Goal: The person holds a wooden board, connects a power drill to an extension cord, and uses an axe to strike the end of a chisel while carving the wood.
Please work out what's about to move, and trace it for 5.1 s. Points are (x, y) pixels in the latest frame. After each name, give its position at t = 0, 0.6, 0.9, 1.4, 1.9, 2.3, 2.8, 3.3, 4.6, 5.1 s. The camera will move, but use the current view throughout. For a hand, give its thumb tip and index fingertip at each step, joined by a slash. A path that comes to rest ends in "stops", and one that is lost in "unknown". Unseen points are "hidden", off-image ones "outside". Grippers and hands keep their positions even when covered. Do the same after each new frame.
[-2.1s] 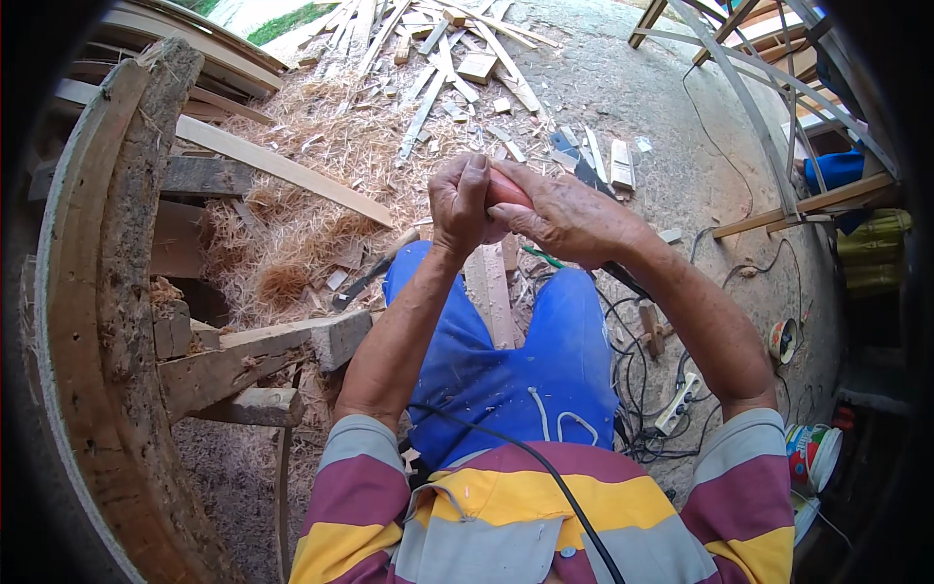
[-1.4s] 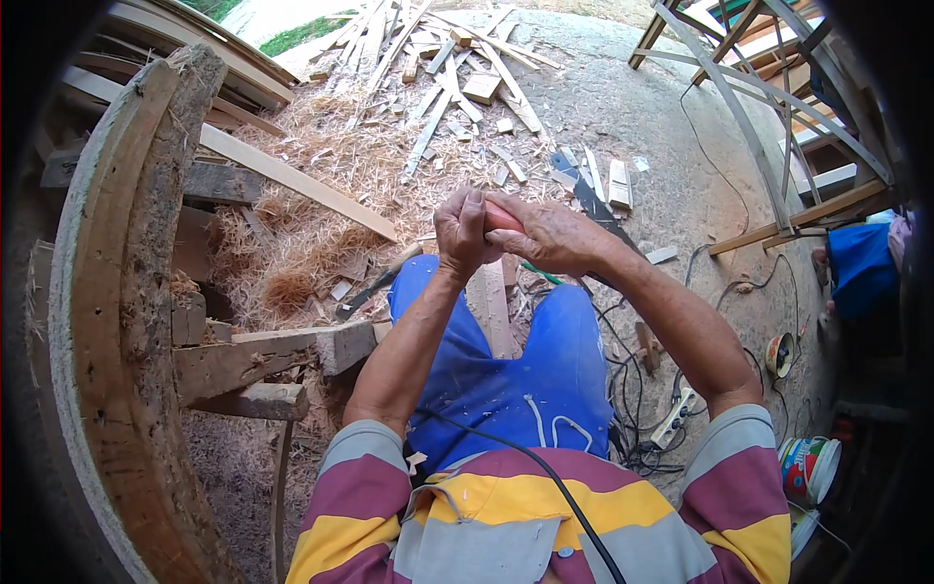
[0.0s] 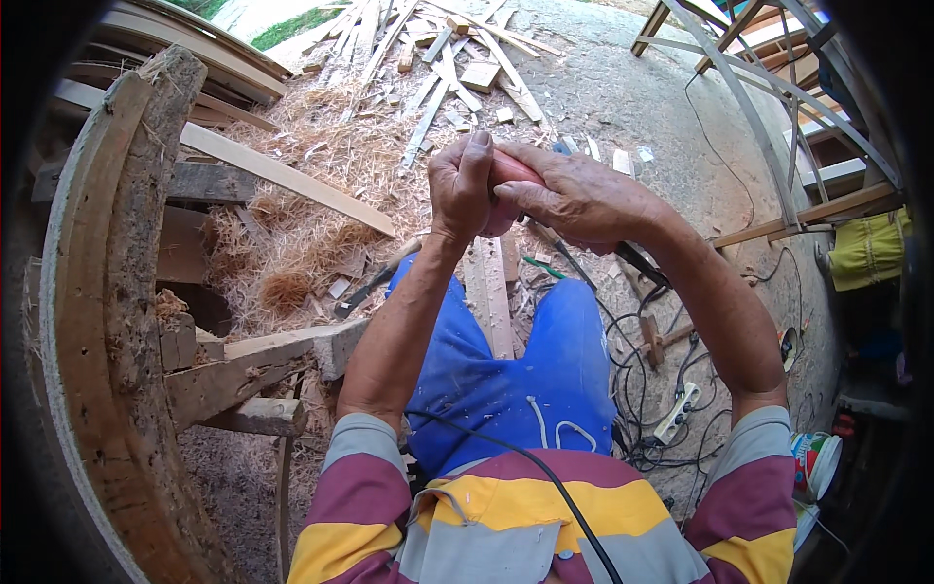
orange power drill: (512, 172) (505, 171) (501, 177) (504, 196) (493, 207) (490, 199) (506, 158) (502, 160) (495, 180) (496, 193)
left hand: (478, 133)/(516, 175) (475, 136)/(515, 172) (471, 144)/(509, 178) (476, 167)/(501, 195) (466, 181)/(496, 203) (465, 174)/(502, 202) (461, 125)/(508, 161) (465, 125)/(509, 163) (465, 147)/(499, 182) (466, 166)/(492, 191)
right hand: (506, 193)/(502, 153) (496, 191)/(496, 154) (492, 199)/(493, 157) (493, 217)/(495, 176) (488, 226)/(482, 182) (487, 220)/(478, 180) (497, 184)/(484, 136) (492, 182)/(486, 139) (487, 199)/(487, 156) (487, 212)/(483, 168)

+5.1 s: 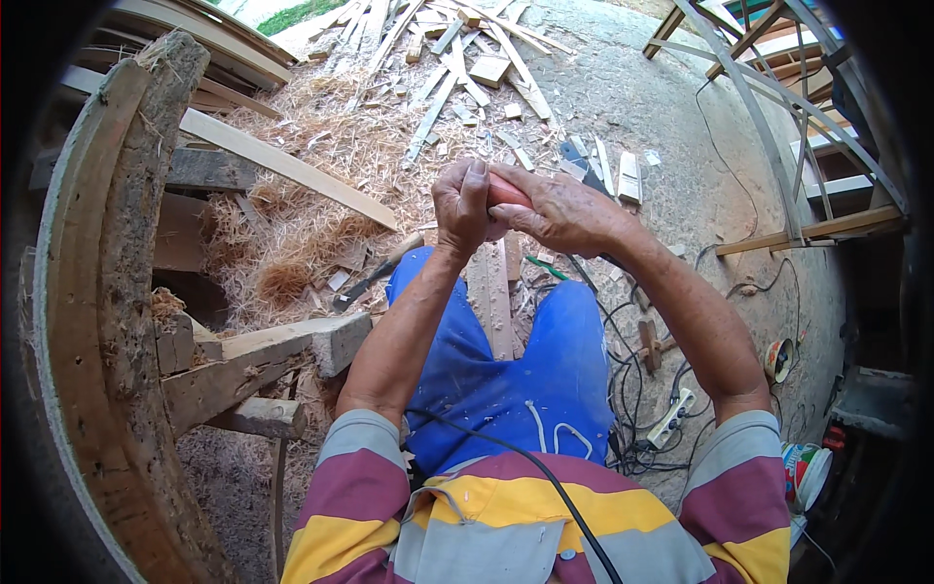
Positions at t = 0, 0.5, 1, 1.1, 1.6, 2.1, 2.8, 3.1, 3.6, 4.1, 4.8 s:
orange power drill: (506, 193) (502, 192) (539, 155) (554, 138) (632, 145) (554, 160) (531, 155) (530, 154) (521, 152) (512, 156) (500, 186)
left hand: (477, 164)/(502, 190) (469, 164)/(501, 187) (496, 118)/(516, 139) (514, 118)/(514, 111) (505, 265)/(495, 224) (487, 126)/(502, 127) (504, 121)/(517, 153) (505, 121)/(515, 148) (491, 116)/(515, 152) (481, 123)/(514, 157) (506, 185)/(491, 171)
right hand: (497, 212)/(494, 166) (494, 213)/(485, 170) (526, 182)/(515, 119) (553, 169)/(548, 99) (662, 159)/(662, 129) (587, 174)/(586, 132) (525, 174)/(516, 128) (526, 174)/(517, 127) (514, 171)/(508, 126) (503, 177)/(502, 134) (494, 206)/(489, 161)

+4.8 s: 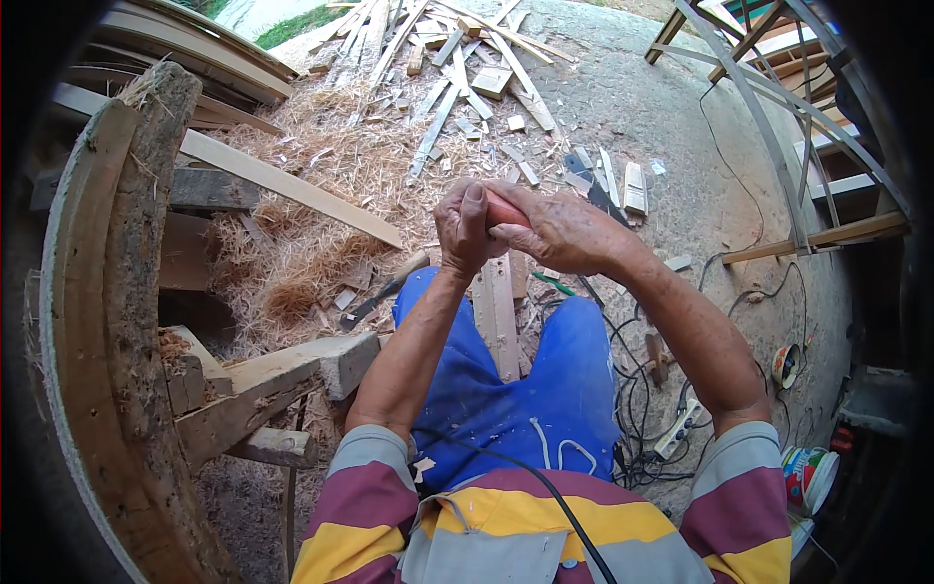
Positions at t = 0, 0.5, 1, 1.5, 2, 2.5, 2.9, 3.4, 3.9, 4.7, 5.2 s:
orange power drill: (505, 212) (494, 217) (513, 180) (511, 178) (513, 174) (513, 174) (503, 180) (503, 202) (507, 206) (577, 178) (618, 205)
left hand: (511, 209)/(496, 195) (469, 195)/(496, 219) (479, 142)/(511, 177) (476, 139)/(515, 176) (478, 132)/(516, 175) (477, 135)/(512, 173) (469, 145)/(502, 178) (474, 175)/(498, 197) (503, 197)/(502, 200) (561, 137)/(549, 141) (534, 328)/(545, 290)
right hand: (499, 235)/(493, 186) (489, 240)/(478, 191) (513, 212)/(503, 147) (507, 203)/(500, 148) (506, 202)/(501, 146) (504, 203)/(501, 145) (499, 210)/(495, 153) (501, 228)/(492, 172) (505, 233)/(494, 181) (571, 242)/(560, 150) (624, 242)/(625, 198)

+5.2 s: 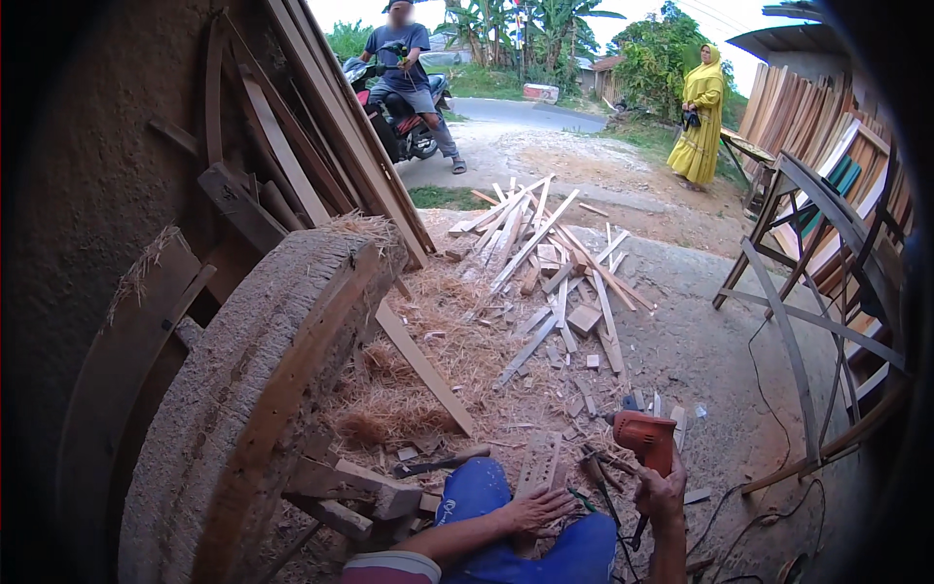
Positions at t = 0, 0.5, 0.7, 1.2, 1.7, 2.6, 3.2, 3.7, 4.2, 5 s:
orange power drill: (647, 439) (636, 432) (610, 420) (596, 407) (591, 406) (583, 403) (577, 417) (567, 424) (573, 418) (640, 406)
left hand: (554, 527)/(574, 500) (519, 382)/(523, 384) (578, 383)/(584, 374) (585, 374)/(583, 399) (580, 373)/(581, 398) (572, 372)/(580, 395) (565, 389)/(570, 407) (560, 407)/(560, 416) (561, 389)/(569, 412) (559, 483)/(547, 473)
right hand: (644, 467)/(654, 434) (643, 467)/(653, 425) (617, 450)/(626, 407) (589, 418)/(589, 388) (584, 417)/(585, 390) (576, 414)/(582, 392) (569, 428)/(576, 396) (561, 437)/(566, 406) (569, 434)/(572, 402) (651, 419)/(661, 395)

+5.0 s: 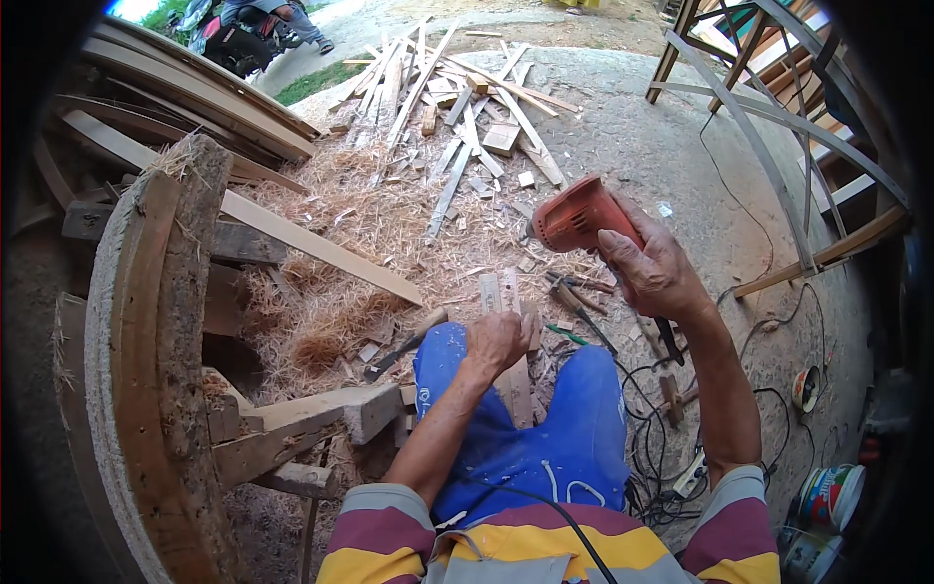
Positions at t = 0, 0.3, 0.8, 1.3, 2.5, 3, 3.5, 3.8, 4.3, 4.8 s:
orange power drill: (584, 219) (546, 220) (524, 239) (512, 236) (508, 238) (505, 247) (504, 242) (500, 246) (556, 263) (665, 302)
left hand: (527, 329)/(511, 320) (510, 320)/(497, 307) (491, 204)/(525, 226) (476, 201)/(513, 236) (479, 205)/(496, 237) (472, 214)/(501, 244) (472, 211)/(503, 242) (473, 215)/(499, 243) (552, 222)/(544, 227) (502, 333)/(467, 315)
right hand: (604, 233)/(607, 199) (570, 238)/(574, 199) (536, 266)/(532, 211) (509, 261)/(505, 216) (506, 261)/(502, 225) (500, 270)/(499, 228) (499, 265)/(502, 224) (495, 272)/(497, 224) (547, 312)/(547, 250) (676, 331)/(661, 318)

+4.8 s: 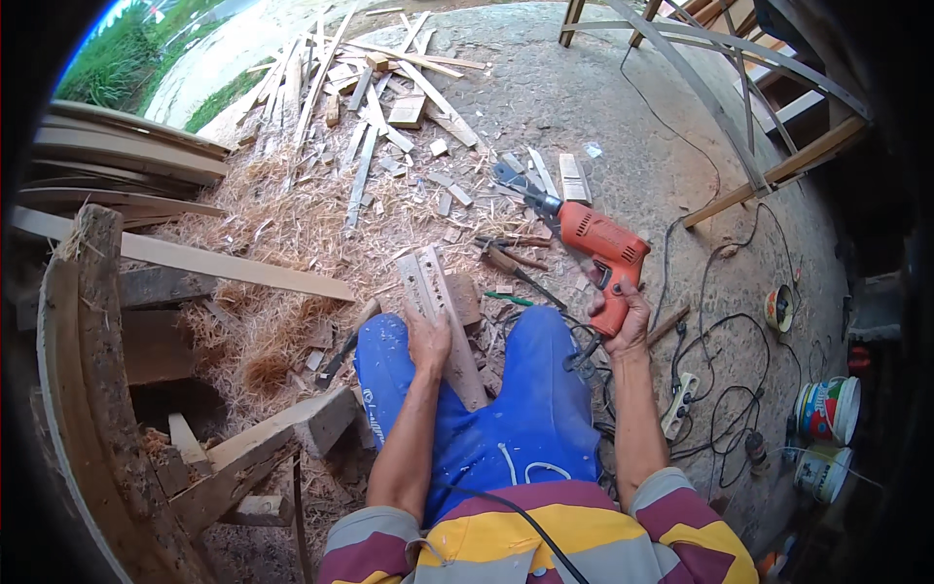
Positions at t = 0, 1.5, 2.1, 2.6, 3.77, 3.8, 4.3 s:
orange power drill: (606, 248) (655, 264) stops
wooden-handled chisel: (504, 263) (504, 263) (416, 280) (298, 297) (366, 365) (367, 362) (360, 320)
left hand: (441, 311)/(403, 300) (447, 316)/(390, 306) (425, 267)/(427, 257) (299, 274)/(280, 264) (386, 369)/(370, 354) (385, 367)/(370, 352) (375, 337)/(368, 315)
right hand: (624, 277)/(607, 265) (566, 281)/(570, 269) (460, 323)/(457, 313) (607, 327)/(607, 330) (600, 477)/(603, 474) (585, 481)/(589, 477) (532, 466)/(552, 473)

